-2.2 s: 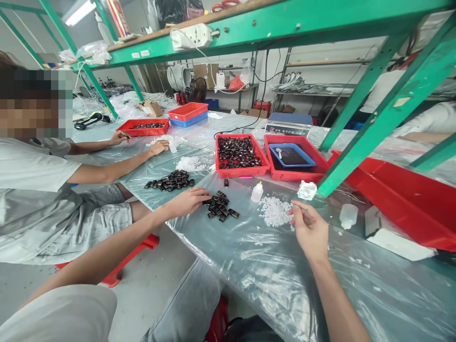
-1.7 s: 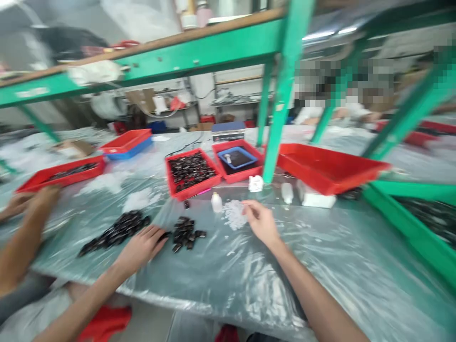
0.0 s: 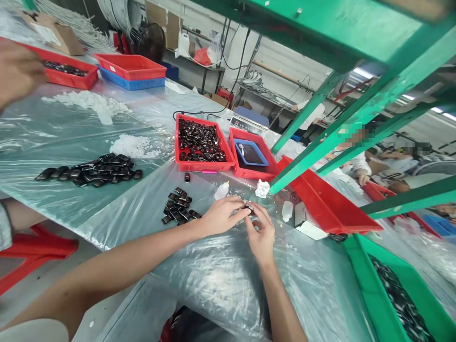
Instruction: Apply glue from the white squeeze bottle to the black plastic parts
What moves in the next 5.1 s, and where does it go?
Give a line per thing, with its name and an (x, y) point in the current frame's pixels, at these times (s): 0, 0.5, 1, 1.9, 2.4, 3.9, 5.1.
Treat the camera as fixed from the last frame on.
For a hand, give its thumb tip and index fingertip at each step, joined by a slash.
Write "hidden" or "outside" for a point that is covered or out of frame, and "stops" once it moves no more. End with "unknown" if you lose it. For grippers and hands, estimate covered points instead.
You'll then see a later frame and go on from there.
white squeeze glue bottle: (222, 191) (222, 191) (222, 191) (222, 191) (222, 191) (228, 184) (227, 182)
left hand: (250, 210)/(248, 214) (248, 209)/(250, 207) (246, 212)/(250, 207) (244, 209)/(245, 210) (226, 209)/(223, 214) (235, 180)/(231, 187) (236, 183)/(231, 189)

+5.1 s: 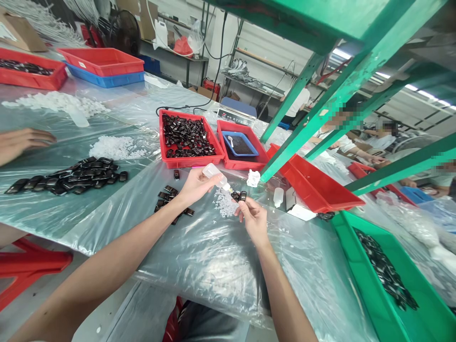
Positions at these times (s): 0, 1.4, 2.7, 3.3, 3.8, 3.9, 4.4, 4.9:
small bunch of black plastic parts: (239, 196) (240, 196) (236, 199) (230, 203) stops
left hand: (223, 175)/(220, 182) (229, 183)/(224, 183) (221, 169)/(215, 180) (226, 180)/(221, 184) (227, 183)/(223, 185) stops
right hand: (240, 199)/(233, 199) (240, 200)/(234, 198) (236, 202)/(232, 201) (231, 207)/(226, 202) stops

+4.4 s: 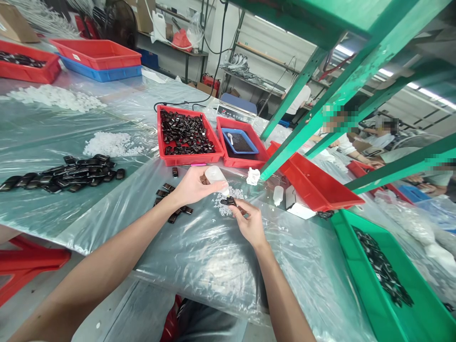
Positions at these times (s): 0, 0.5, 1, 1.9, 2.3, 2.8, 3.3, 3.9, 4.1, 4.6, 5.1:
small bunch of black plastic parts: (229, 201) (229, 202) (230, 201) (242, 194) (245, 193) (241, 194) (235, 196) (236, 197) (238, 196) stops
left hand: (227, 184)/(222, 184) (227, 182)/(222, 184) (228, 185)/(222, 185) (216, 185)/(211, 174) (216, 187)/(211, 191) (208, 196)/(210, 202) (228, 190)/(229, 190) (231, 192)/(230, 192) (231, 192)/(233, 191) (217, 203)/(217, 206) (211, 204)/(210, 207)
right hand: (230, 205)/(225, 200) (231, 205)/(225, 200) (231, 205)/(226, 201) (239, 199)/(241, 191) (242, 197)/(245, 190) (238, 199)/(240, 191) (233, 202)/(235, 194) (235, 202)/(235, 194) (236, 201)/(237, 193) stops

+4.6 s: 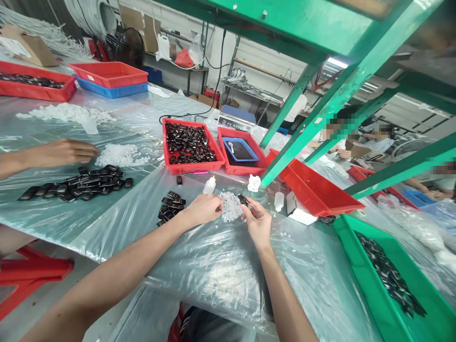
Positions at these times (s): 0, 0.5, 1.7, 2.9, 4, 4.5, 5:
small bunch of black plastic parts: (244, 200) (242, 200) (232, 210) (228, 195) hidden hidden hidden
small bunch of black plastic parts: hidden hidden hidden hidden hidden (177, 206) (197, 201)
left hand: (220, 210)/(219, 212) (214, 210)/(213, 214) (231, 204)/(230, 208) (230, 196)/(224, 195) (162, 216)/(163, 208) (183, 210)/(185, 206) (203, 203)/(207, 201)
right hand: (242, 204)/(243, 197) (240, 205)/(241, 198) (231, 215)/(228, 207) (238, 208)/(239, 199) (237, 206)/(236, 201) (239, 205)/(236, 201) (231, 210)/(228, 205)

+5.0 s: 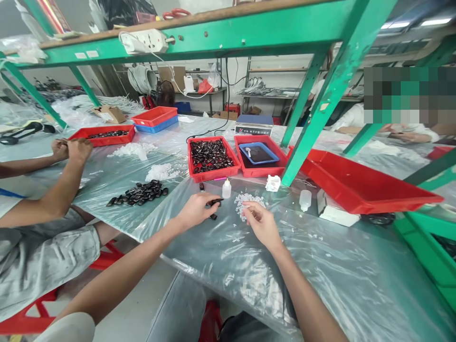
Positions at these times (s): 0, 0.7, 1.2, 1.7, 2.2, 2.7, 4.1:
small bunch of black plastic parts: (214, 201) (253, 197) (251, 197) (253, 200) (255, 201) (253, 203) (264, 196)
left hand: (219, 203)/(223, 201) (251, 199)/(251, 199) (254, 199)/(253, 195) (254, 203)/(253, 200) (252, 200)/(253, 199) (247, 195)/(249, 199) (229, 195)/(226, 184)
right hand: (243, 207)/(242, 205) (258, 199)/(262, 200) (255, 201)/(255, 200) (251, 207)/(255, 199) (254, 205)/(254, 200) (252, 206)/(253, 201) (262, 198)/(264, 196)

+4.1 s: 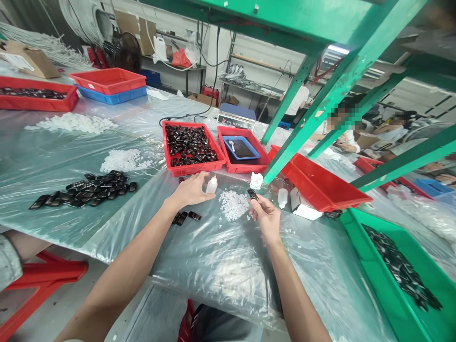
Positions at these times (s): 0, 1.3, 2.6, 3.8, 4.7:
white squeeze glue bottle: (212, 186) (222, 186) (219, 184) (220, 185) (215, 180)
small bunch of black plastic parts: (252, 195) (252, 195) (243, 200) stops
left hand: (215, 192)/(211, 179) (231, 185)/(232, 187) (228, 182)/(224, 187) (230, 188)/(227, 187) (225, 180)/(221, 180)
right hand: (252, 198)/(251, 195) (251, 200)/(253, 195) (242, 205)/(245, 200) stops

